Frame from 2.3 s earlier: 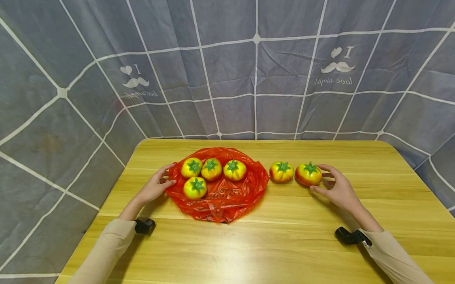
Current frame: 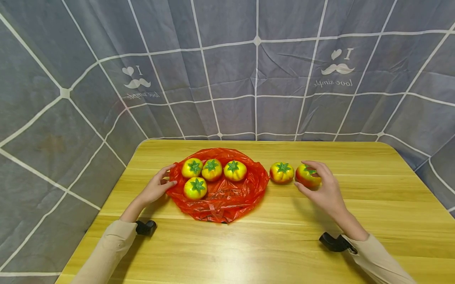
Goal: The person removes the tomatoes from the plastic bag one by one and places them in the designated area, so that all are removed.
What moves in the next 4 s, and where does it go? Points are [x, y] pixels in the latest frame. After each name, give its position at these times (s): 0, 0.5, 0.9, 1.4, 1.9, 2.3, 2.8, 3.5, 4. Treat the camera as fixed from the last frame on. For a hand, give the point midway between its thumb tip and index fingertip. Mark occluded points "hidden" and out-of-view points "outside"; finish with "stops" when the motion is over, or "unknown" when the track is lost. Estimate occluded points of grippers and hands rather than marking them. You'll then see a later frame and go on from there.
right hand: [298, 174] [287, 173] [279, 172] [267, 171] [255, 167] [248, 165] [240, 163] [236, 163] [236, 165]

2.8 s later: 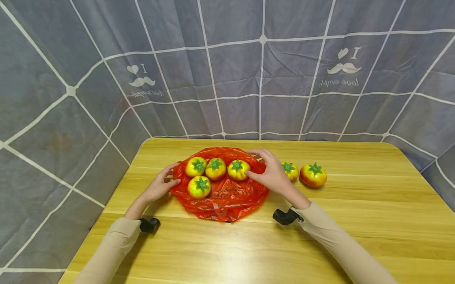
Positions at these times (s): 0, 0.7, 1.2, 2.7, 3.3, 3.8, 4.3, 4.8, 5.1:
right hand: [244, 162] [240, 162] [240, 164] [237, 166] [237, 169] stops

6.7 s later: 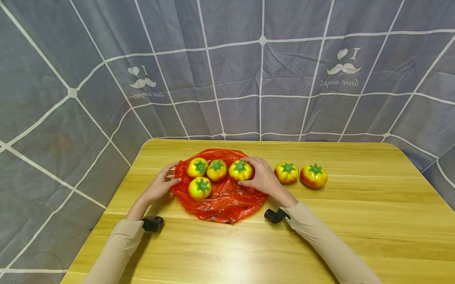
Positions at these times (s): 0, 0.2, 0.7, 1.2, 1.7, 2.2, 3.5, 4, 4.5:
yellow-red tomato with green stem: [241, 170] [241, 170] [245, 169] [252, 169] [260, 170] [270, 171] [299, 170] [308, 173] [319, 170]
right hand: [237, 172] [238, 172] [241, 169] [248, 170] [256, 171] [266, 171] [298, 171] [306, 174] [317, 170]

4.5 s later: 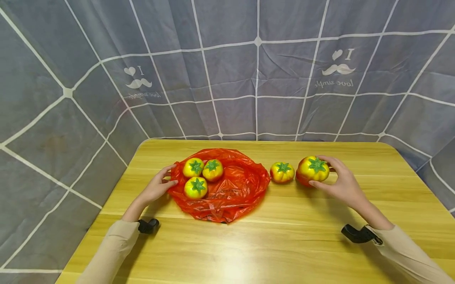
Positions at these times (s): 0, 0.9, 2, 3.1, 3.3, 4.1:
yellow-red tomato with green stem: [314, 170] [333, 173] [339, 180] stops
right hand: [312, 169] [330, 173] [338, 181] [335, 181] [336, 181] [342, 178]

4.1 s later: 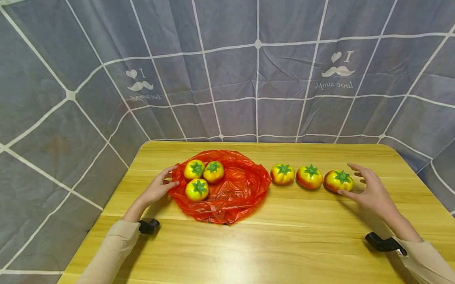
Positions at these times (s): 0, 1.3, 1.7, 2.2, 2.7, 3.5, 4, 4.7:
right hand: [343, 179] [310, 166] [294, 168] [279, 172] [265, 173] [244, 172] [229, 171] [217, 163]

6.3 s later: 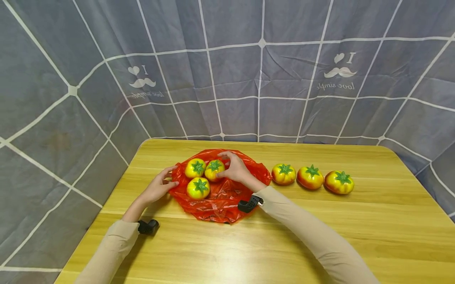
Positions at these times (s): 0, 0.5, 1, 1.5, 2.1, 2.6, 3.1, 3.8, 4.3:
yellow-red tomato with green stem: [215, 170] [215, 171] [214, 172] [215, 173] [217, 173] [218, 171] [222, 171] [232, 169] [243, 168]
right hand: [214, 166] [212, 169] [214, 171] [214, 173] [216, 174] [217, 172] [222, 171] [232, 170] [243, 168]

